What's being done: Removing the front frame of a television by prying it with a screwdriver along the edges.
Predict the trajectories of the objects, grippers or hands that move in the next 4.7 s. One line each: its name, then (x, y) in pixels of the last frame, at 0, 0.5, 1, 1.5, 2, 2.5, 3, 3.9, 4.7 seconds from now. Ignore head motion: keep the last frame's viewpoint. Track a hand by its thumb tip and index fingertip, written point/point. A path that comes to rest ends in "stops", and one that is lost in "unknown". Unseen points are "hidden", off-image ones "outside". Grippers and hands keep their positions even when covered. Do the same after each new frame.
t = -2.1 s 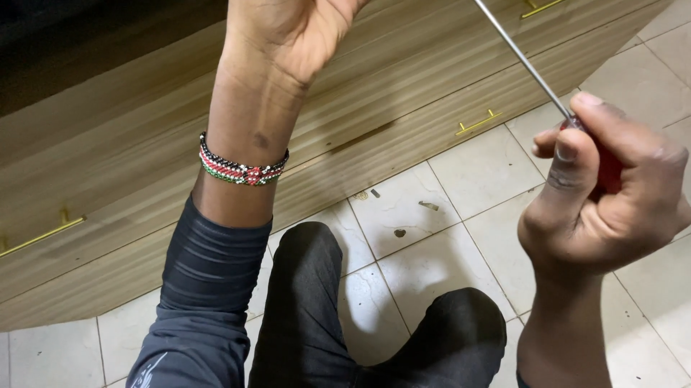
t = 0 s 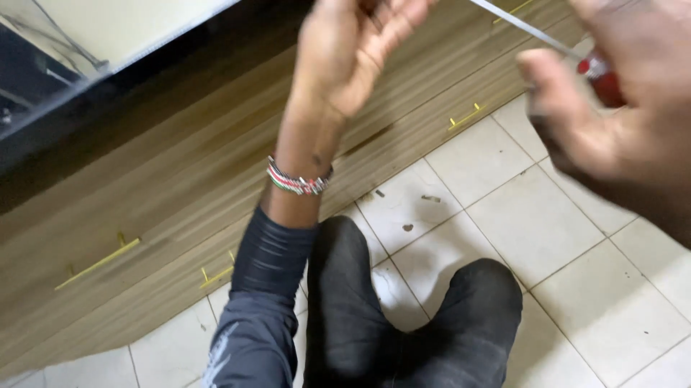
long red-handled screwdriver: (534, 32) (528, 32) (511, 44) (525, 39) (503, 47) (519, 34) (510, 36) (497, 54) (510, 50)
right hand: (541, 53)/(551, 21) (574, 105)/(606, 52) (564, 122)/(583, 73) (594, 97)/(629, 55) (599, 88)/(597, 75) (593, 94)/(610, 84) (583, 94)/(598, 81) (575, 110)/(571, 111) (567, 120)/(584, 102)

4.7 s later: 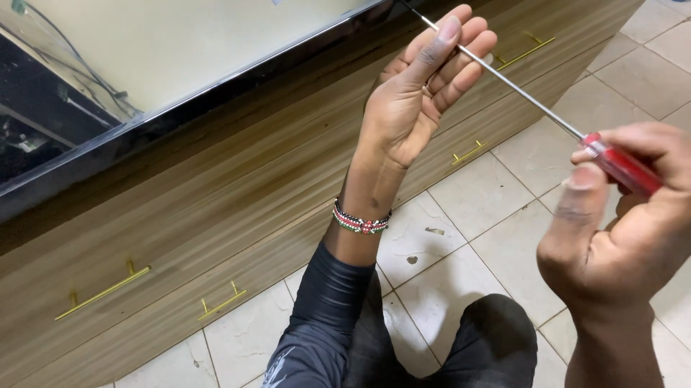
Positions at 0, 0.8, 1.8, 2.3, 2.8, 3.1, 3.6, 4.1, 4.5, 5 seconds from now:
long red-handled screwdriver: (531, 100) (534, 92) (515, 102) (526, 98) (518, 102) (523, 98) (518, 102) (517, 105) stops
left hand: (453, 32)/(470, 13) (412, 34)/(425, 18) (425, 19)/(435, 6) (434, 16)/outside (428, 29)/(438, 5) (428, 32)/(435, 9) (434, 34)/(439, 9) (433, 37)/(439, 11) (435, 39)/(440, 14) (433, 40)/(440, 17)
right hand: (590, 164)/(602, 148) (607, 151)/(592, 149) (556, 150)/(569, 152) (621, 164)/(605, 143) (594, 155)/(590, 142) (594, 154)/(593, 144) (586, 162)/(584, 147) (581, 169)/(581, 154) (580, 168)/(579, 154) (576, 171)/(579, 158)

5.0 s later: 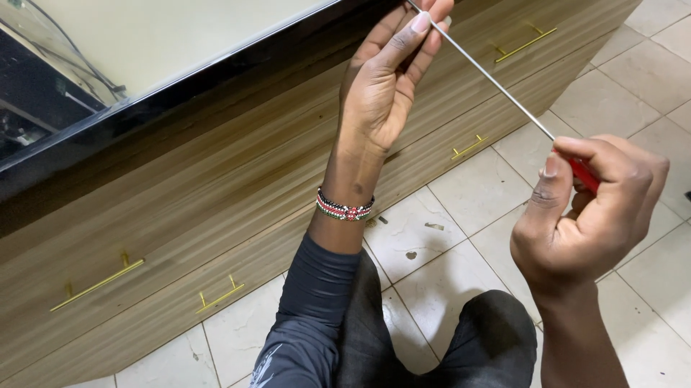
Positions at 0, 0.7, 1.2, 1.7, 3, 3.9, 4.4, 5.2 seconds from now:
long red-handled screwdriver: (506, 94) (507, 127) (368, 172) (354, 172) (306, 157) (277, 129) (266, 121) (250, 105)
left hand: (421, 23)/outside (397, 68)/(410, 45) (268, 115)/(277, 87) (246, 116)/(251, 102) (151, 2)/(220, 8) (221, 22)/(267, 54) (223, 11)/(266, 47) outside/(234, 22)
right hand: (566, 158)/(570, 144) (568, 189)/(574, 177) (432, 238)/(448, 214) (421, 236)/(436, 211) (346, 225)/(330, 189) (421, 174)/(369, 202) (346, 189)/(346, 187) (313, 209)/(342, 210)

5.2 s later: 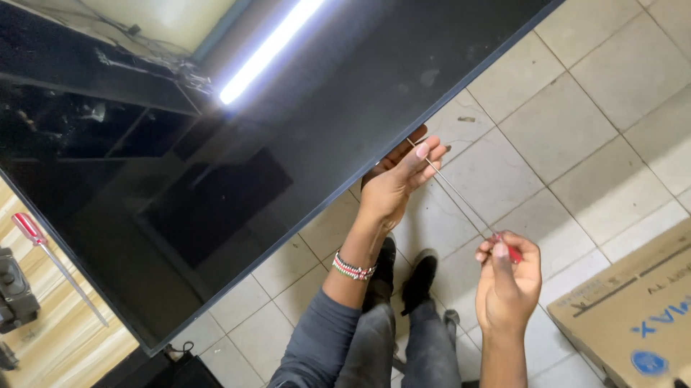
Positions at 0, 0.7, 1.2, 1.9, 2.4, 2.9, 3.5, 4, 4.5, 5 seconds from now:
left hand: (425, 148)/(428, 135) (410, 158)/(417, 150) (424, 161)/(426, 140) (419, 156)/(426, 147) (434, 151)/(431, 138) (441, 154)/(440, 147) (443, 153)/(446, 141) (436, 152)/(447, 138) (433, 154)/(432, 141) (429, 160)/(429, 140)
right hand: (503, 247)/(508, 239) (513, 247)/(509, 239) (502, 247)/(504, 241) (497, 244)/(507, 241) (510, 237)/(483, 259) (494, 244)/(501, 240) (517, 260)/(503, 246) (527, 253)/(485, 249) (505, 249)/(491, 242) (507, 252)/(508, 243)

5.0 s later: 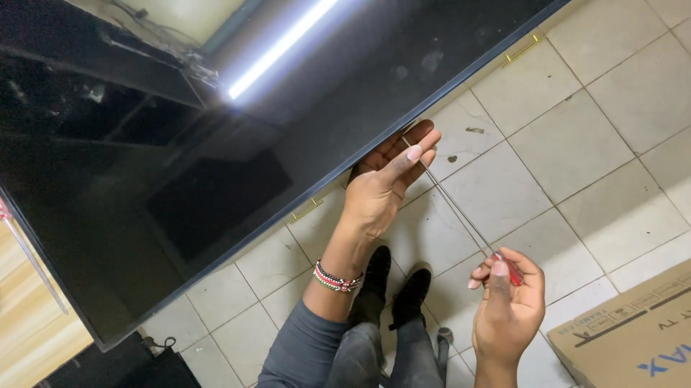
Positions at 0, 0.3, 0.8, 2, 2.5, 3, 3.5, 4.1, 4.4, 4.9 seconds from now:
long red-handled screwdriver: (461, 211) (449, 226) (402, 257) (351, 251) (348, 257) (351, 256) (351, 267) (348, 265) (342, 270) (350, 263)
left hand: (417, 149)/(419, 128) (388, 167)/(408, 154) (359, 228)/(370, 206) (316, 235)/(316, 213) (312, 235)/(309, 209) (273, 228)/(296, 209) (260, 224)/(280, 218) (260, 225)/(280, 222) (261, 223)/(283, 213) (265, 222)/(272, 230)
right hand: (501, 263)/(504, 253) (503, 285)/(496, 276) (452, 304)/(446, 300) (404, 292)/(401, 287) (393, 314)/(394, 298) (383, 307)/(370, 292) (376, 309)/(356, 278) (372, 309)/(363, 281) (361, 309)/(345, 276) (361, 304)/(364, 274)

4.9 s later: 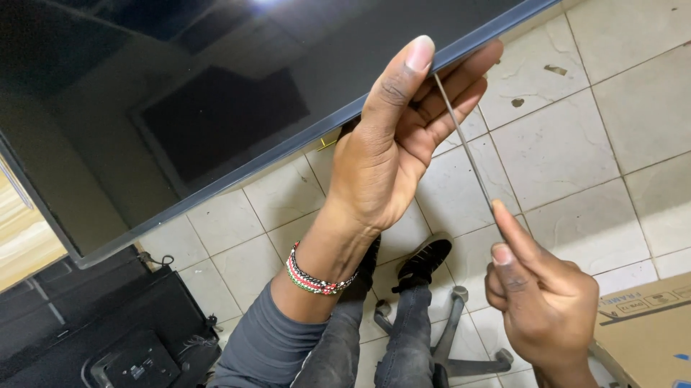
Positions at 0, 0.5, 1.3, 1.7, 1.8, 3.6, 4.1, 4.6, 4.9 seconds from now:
long red-handled screwdriver: (483, 189) (483, 194) (479, 190) (488, 196) (480, 196) hidden hidden (406, 333) (429, 308)
left hand: (420, 56)/(419, 85) (415, 54)/(423, 75) (426, 36)/(422, 76) (426, 38)/(425, 71) (425, 38)/(429, 71) outside outside unknown
right hand: (498, 252)/(503, 209) (510, 257)/(501, 211) (495, 248)/(495, 199) (540, 251)/(506, 218) (518, 247)/(494, 216) unknown

